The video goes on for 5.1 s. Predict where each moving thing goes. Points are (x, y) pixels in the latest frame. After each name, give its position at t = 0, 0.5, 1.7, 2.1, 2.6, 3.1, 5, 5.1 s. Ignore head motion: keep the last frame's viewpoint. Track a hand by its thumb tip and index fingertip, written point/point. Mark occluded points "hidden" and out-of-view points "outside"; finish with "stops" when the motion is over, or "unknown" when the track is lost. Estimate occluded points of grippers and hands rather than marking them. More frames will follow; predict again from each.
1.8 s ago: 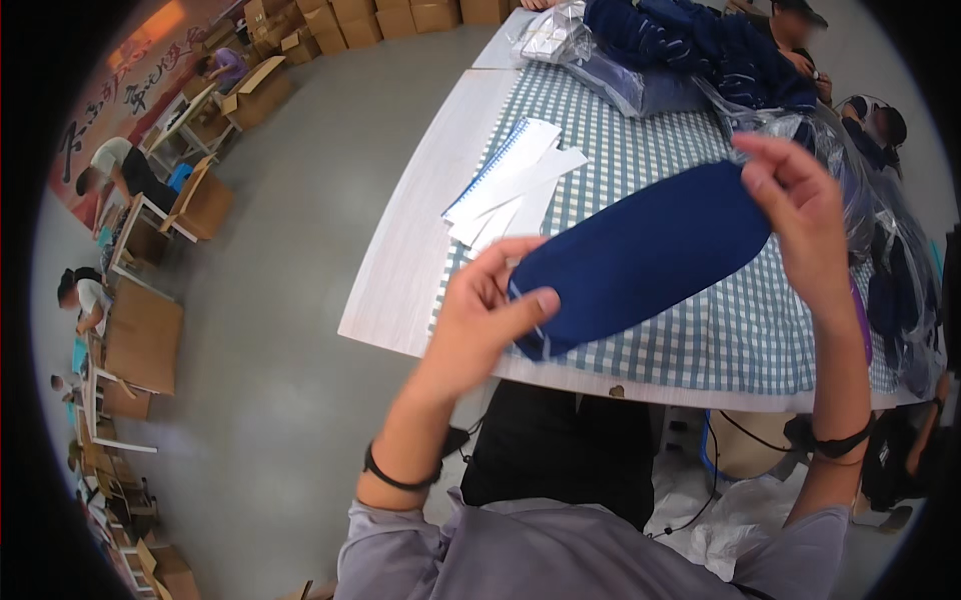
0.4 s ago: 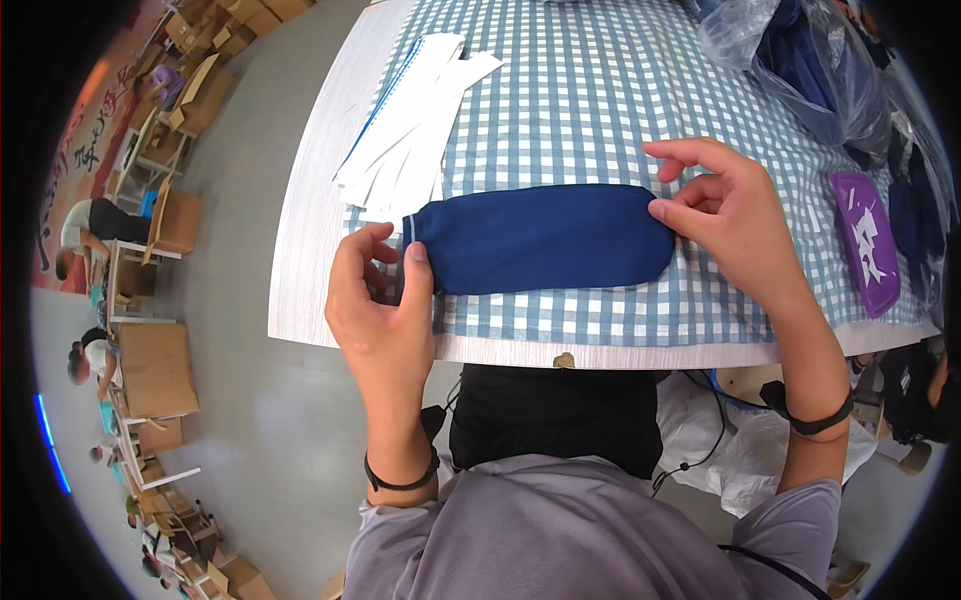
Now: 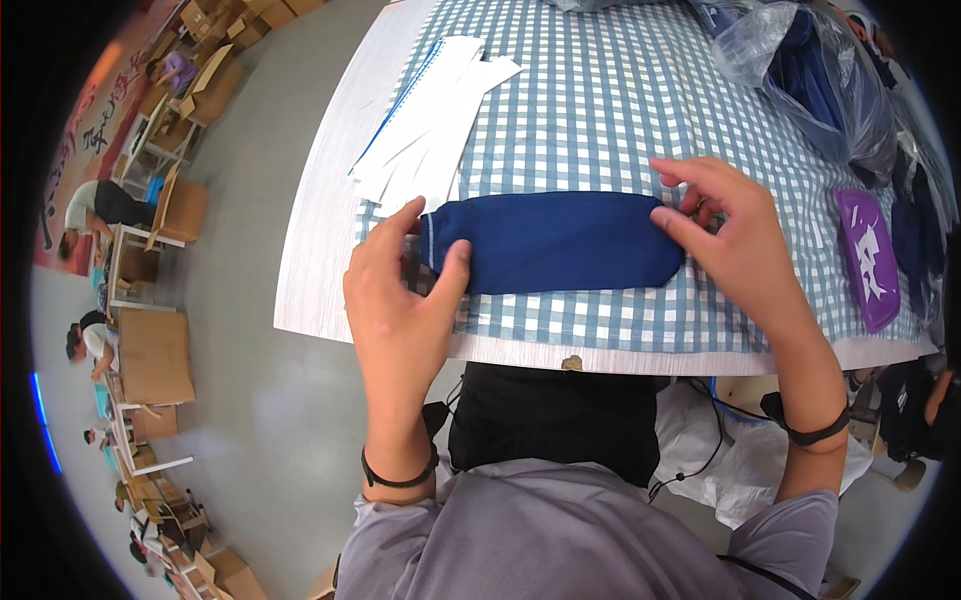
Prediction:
navy blue grip sock: (553, 242) (602, 182) (595, 250) (593, 249) (578, 254) (584, 251) (628, 246) (629, 246)
left hand: (448, 248)/(415, 210) (457, 245)/(447, 228) (472, 254)/(469, 222) (488, 249)/(461, 221) (468, 228)/(444, 185) (471, 232)/(444, 186) (575, 338)/(543, 267) (569, 339)/(544, 269)
right hand: (668, 220)/(653, 162) (745, 204)/(740, 159) (682, 224)/(671, 160) (686, 213)/(673, 160) (654, 253)/(640, 211) (653, 256)/(640, 213) (641, 136)/(618, 73) (643, 144)/(622, 85)

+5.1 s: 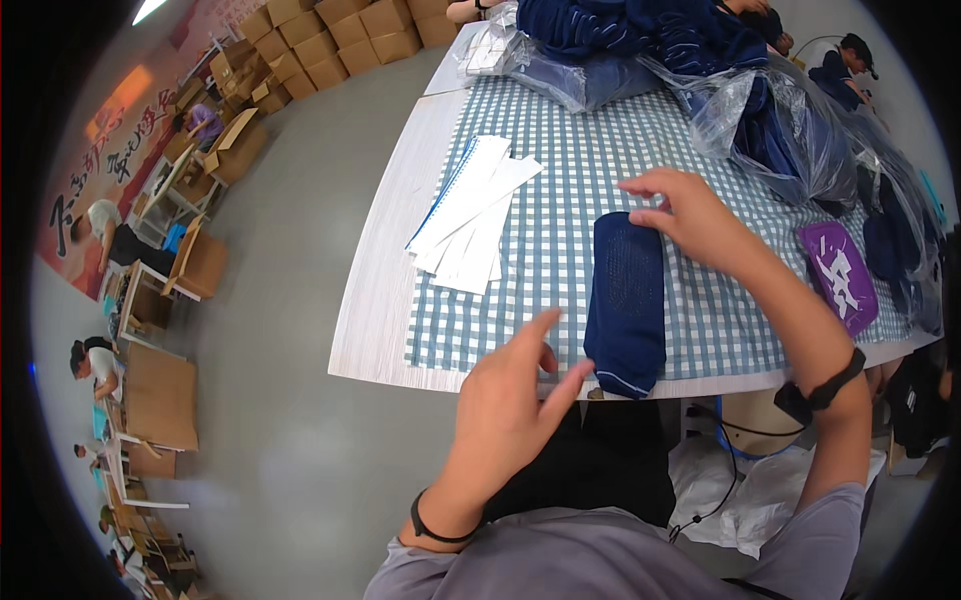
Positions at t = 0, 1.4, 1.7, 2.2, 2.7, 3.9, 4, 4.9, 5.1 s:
left hand: (587, 374)/(563, 321) (580, 388)/(589, 372) (583, 377)/(587, 366) (592, 380)/(592, 363) (589, 373)/(594, 332) (583, 404)/(589, 394) (579, 410)/(588, 399) (590, 395)/(603, 374) (586, 404)/(599, 388)
right hand: (633, 218)/(615, 171) (643, 231)/(626, 209) (642, 273)/(634, 259) (624, 308)/(615, 300) (615, 306)/(604, 301) (615, 319)/(609, 303) (611, 330)/(606, 305) (612, 358)/(603, 308) (611, 360)/(602, 309)

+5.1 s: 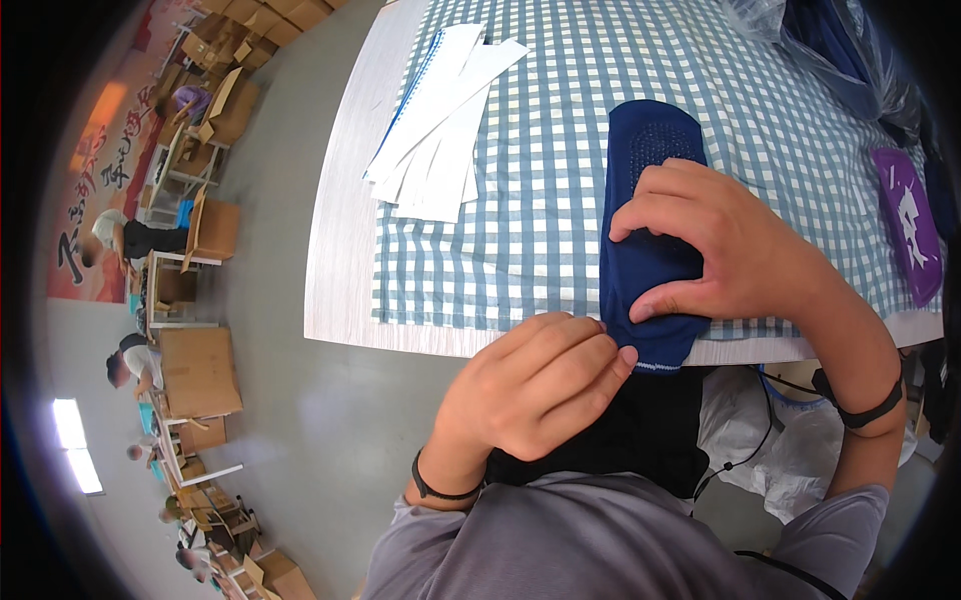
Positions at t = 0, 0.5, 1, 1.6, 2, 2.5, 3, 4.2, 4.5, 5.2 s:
navy blue grip sock: (652, 243) (658, 244) (683, 207) (683, 197) (646, 229) (667, 224) (699, 231) (657, 231) stops
left hand: (607, 366)/(622, 351) (607, 382)/(616, 368) (626, 361)/(626, 347) (632, 350)/(639, 339) (601, 369)/(608, 352) (604, 298)/(562, 203) (654, 275)/(614, 158) (586, 357)/(609, 335) stops
right hand: (641, 306)/(629, 237) (646, 304)/(635, 236) (724, 114)/(710, 80) (708, 108)/(696, 80) (667, 125)/(654, 92) (697, 111)/(685, 51) (748, 98)/(732, 54) (680, 118)/(660, 97) (691, 224)/(673, 208) (672, 357)/(668, 343)

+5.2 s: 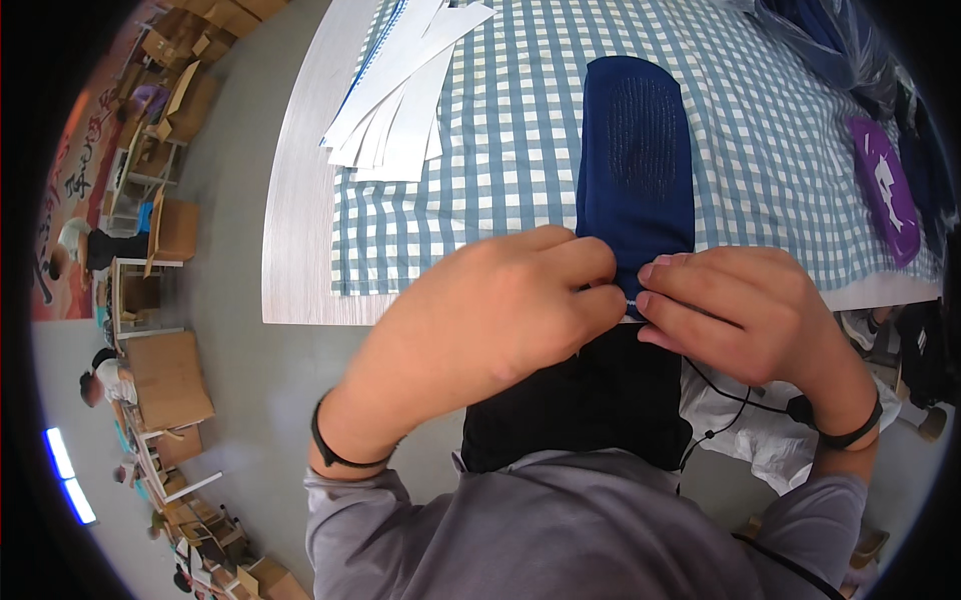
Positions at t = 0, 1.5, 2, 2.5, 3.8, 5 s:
navy blue grip sock: (637, 187) (666, 173) (646, 156) (641, 156) (670, 124) (667, 119)
left hand: (573, 323)/(591, 303) (581, 211)/(584, 198) (592, 241)/(625, 229) (587, 251)/(621, 235) (607, 207)/(629, 189) (605, 199)/(627, 184)
right hand: (657, 316)/(653, 301) (687, 266)/(661, 244) (681, 267)/(661, 242) (671, 270)/(661, 249) (676, 234)/(677, 212) (671, 224)/(677, 213)

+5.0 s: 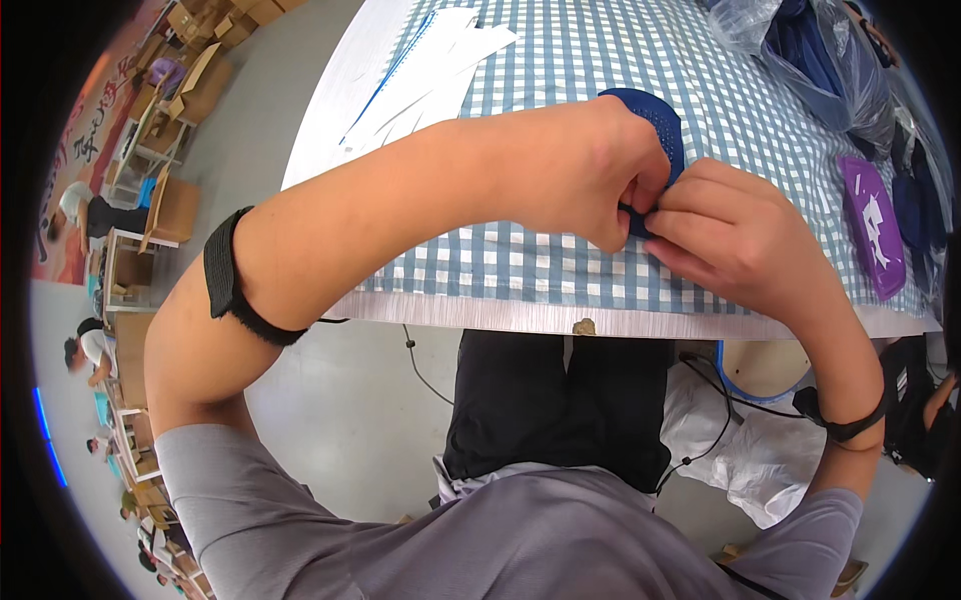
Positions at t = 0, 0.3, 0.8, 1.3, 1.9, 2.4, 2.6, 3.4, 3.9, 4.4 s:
navy blue grip sock: (665, 147) (664, 135) (655, 118) (662, 122) (646, 149) (653, 129) (648, 137) (641, 128) (643, 130) (641, 122)
left hand: (602, 216)/(623, 203) (605, 196)/(622, 188) (608, 196)/(626, 184) (605, 195)/(625, 181) (605, 160)/(615, 154) (605, 167)/(630, 157) (601, 167)/(624, 155) (610, 130)/(623, 120) (607, 144)/(628, 125) (611, 117)/(624, 112)
right hand: (661, 243)/(667, 232) (659, 213)/(662, 196) (665, 187)/(661, 179) (661, 218)/(675, 207) (656, 171)/(660, 159) (661, 166)/(662, 156) (662, 170)/(669, 160) (659, 141)/(659, 129) (659, 147)/(662, 130) (654, 134)/(658, 112)

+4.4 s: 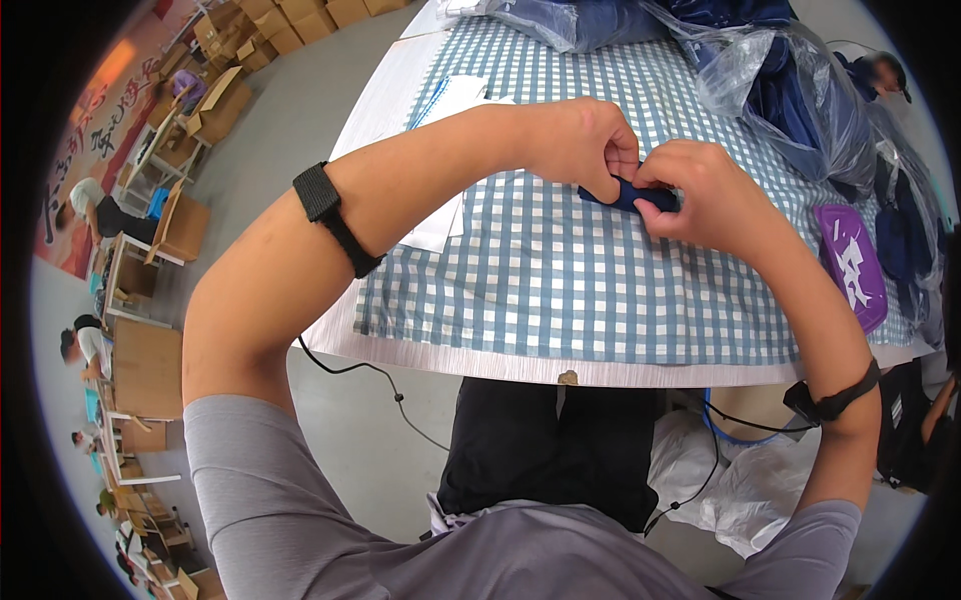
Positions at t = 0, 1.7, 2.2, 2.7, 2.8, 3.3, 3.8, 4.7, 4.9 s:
navy blue grip sock: (629, 196) (626, 175) (627, 163) (627, 154) (627, 155) (636, 176) (617, 143) (627, 244) (618, 243)
left hand: (602, 193)/(615, 187) (604, 175)/(615, 166) (602, 175)/(614, 157) (598, 170)/(616, 146) (598, 168)/(616, 142) (592, 191)/(616, 156) (593, 153)/(594, 129) (604, 297)/(621, 225) (609, 312)/(625, 240)
right hand: (641, 208)/(644, 187) (636, 190)/(644, 174) (638, 160)/(637, 150) (639, 175)/(635, 148) (640, 174)/(636, 146) (658, 203)/(649, 168) (649, 172)/(624, 156) (638, 157)/(636, 141) (638, 155)/(632, 136)

